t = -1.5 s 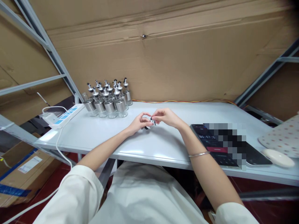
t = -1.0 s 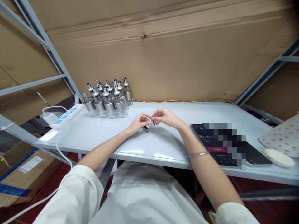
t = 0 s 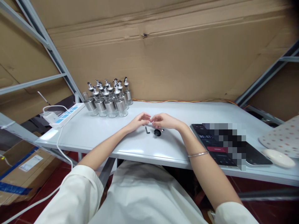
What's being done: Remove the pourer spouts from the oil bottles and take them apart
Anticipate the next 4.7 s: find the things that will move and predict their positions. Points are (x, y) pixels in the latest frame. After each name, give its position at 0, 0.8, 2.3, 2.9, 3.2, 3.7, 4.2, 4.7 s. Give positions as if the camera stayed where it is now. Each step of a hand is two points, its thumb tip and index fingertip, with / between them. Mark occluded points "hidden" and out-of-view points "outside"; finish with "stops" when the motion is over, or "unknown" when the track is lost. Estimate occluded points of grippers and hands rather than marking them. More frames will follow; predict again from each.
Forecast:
silver and black pourer spout: (158, 132) (182, 139) (158, 135) (158, 136) (159, 138) (161, 141) stops
small black spout lever cap: (147, 131) hidden (150, 127) (155, 130) hidden hidden hidden hidden
left hand: (149, 123)/(150, 118) (148, 121)/(151, 124) (152, 129)/(147, 128) (154, 130)/(154, 128) (156, 133)/(156, 132) (158, 136)/(158, 134) (158, 136)/(162, 136) (158, 137)/(160, 137)
right hand: (153, 125)/(151, 125) (168, 139)/(165, 129) (156, 137)/(153, 134) (159, 137)/(155, 135) (153, 137)/(157, 142) (156, 138)/(162, 147) stops

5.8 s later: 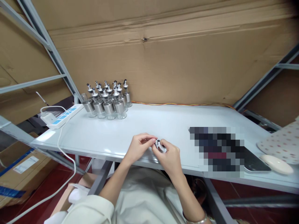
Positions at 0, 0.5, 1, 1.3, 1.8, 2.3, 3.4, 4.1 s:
left hand: (156, 140)/(157, 140) (156, 141)/(158, 142) (156, 141)/(156, 142) (155, 140)/(155, 142) (155, 141)/(156, 142) (155, 140)/(156, 142) (162, 159)/(159, 140) (157, 149)/(155, 138)
right hand: (154, 143)/(162, 152) (153, 144)/(159, 153) (153, 144)/(158, 154) (153, 144)/(158, 153) (153, 144)/(159, 153) (153, 144)/(157, 153) (157, 141)/(158, 138) (157, 142)/(157, 138)

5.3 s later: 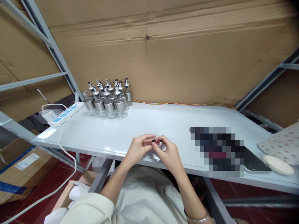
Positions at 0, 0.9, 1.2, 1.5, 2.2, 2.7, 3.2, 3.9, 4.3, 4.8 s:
silver and black pourer spout: (158, 144) (160, 144) (157, 148) (155, 145) (147, 136) (153, 140) (152, 142) (150, 144) stops
left hand: (156, 147)/(156, 139) (159, 154)/(157, 137) (159, 151)/(163, 145) (156, 144)/(159, 144) (144, 132)/(145, 131) (150, 137)/(145, 134) (152, 140)/(150, 135) (153, 141)/(154, 136) (153, 141)/(149, 134) (153, 140)/(148, 133)
right hand: (154, 143)/(155, 144) (156, 141)/(155, 143) (152, 145)/(149, 144) (153, 146)/(150, 145) (157, 141)/(156, 140) (151, 143)/(152, 138) (157, 139)/(153, 136) (159, 138)/(157, 141) (155, 141)/(154, 145) (158, 140)/(156, 141)

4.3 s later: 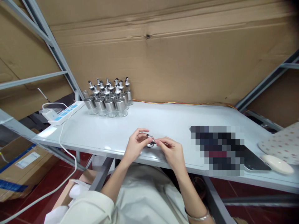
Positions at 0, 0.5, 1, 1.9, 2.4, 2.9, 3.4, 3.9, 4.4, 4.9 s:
small black spout lever cap: (154, 142) (156, 138) (154, 138) (153, 139) (153, 139) (151, 136) stops
right hand: (155, 140)/(154, 144) (158, 139)/(156, 141) (157, 140)/(154, 138) (157, 141)/(155, 142) (157, 142)/(154, 141) (156, 142)/(154, 142) (148, 148)/(150, 135) (151, 147)/(151, 135) (149, 148)/(152, 138) (150, 148)/(151, 142)

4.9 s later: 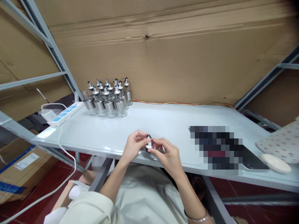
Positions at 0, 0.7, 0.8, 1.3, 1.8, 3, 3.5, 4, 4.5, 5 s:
silver and black pourer spout: (149, 144) (148, 142) (149, 141) (155, 138) (156, 138) (167, 135) (161, 115) (158, 120) stops
small black spout lever cap: (149, 136) (148, 135) (148, 134) (153, 131) (154, 131) (171, 129) (169, 106) (159, 109) (163, 110) (162, 113)
glass oil bottle with steel sleeve: (89, 105) (89, 105) (89, 105) (89, 105) (87, 106) (152, 140) (155, 143) (154, 144) stops
left hand: (152, 139)/(146, 138) (148, 136)/(143, 136) (149, 136)/(144, 136) (92, 95)/(82, 89) (88, 96)/(84, 96) (155, 127)/(159, 125) (161, 129)/(158, 124) (161, 129)/(159, 124) (159, 128)/(163, 122) (160, 129)/(163, 125)
right hand: (149, 148)/(151, 142) (150, 146)/(152, 141) (149, 146)/(152, 139) (155, 143)/(157, 135) (156, 142)/(158, 134) (164, 140)/(172, 133) (165, 122)/(174, 106) (163, 124)/(161, 121) (154, 137)/(160, 123) (155, 135)/(158, 126)

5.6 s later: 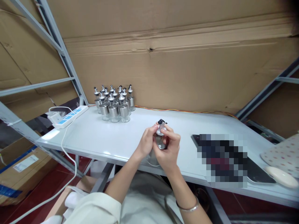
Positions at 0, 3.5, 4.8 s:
silver and black pourer spout: (160, 129) (91, 96) (91, 96)
small black spout lever cap: (162, 122) (90, 92) (90, 92)
glass oil bottle with steel sleeve: (155, 151) (95, 109) (95, 109)
left hand: (159, 125)/(164, 139) (122, 114)/(114, 99) (125, 92)/(125, 91)

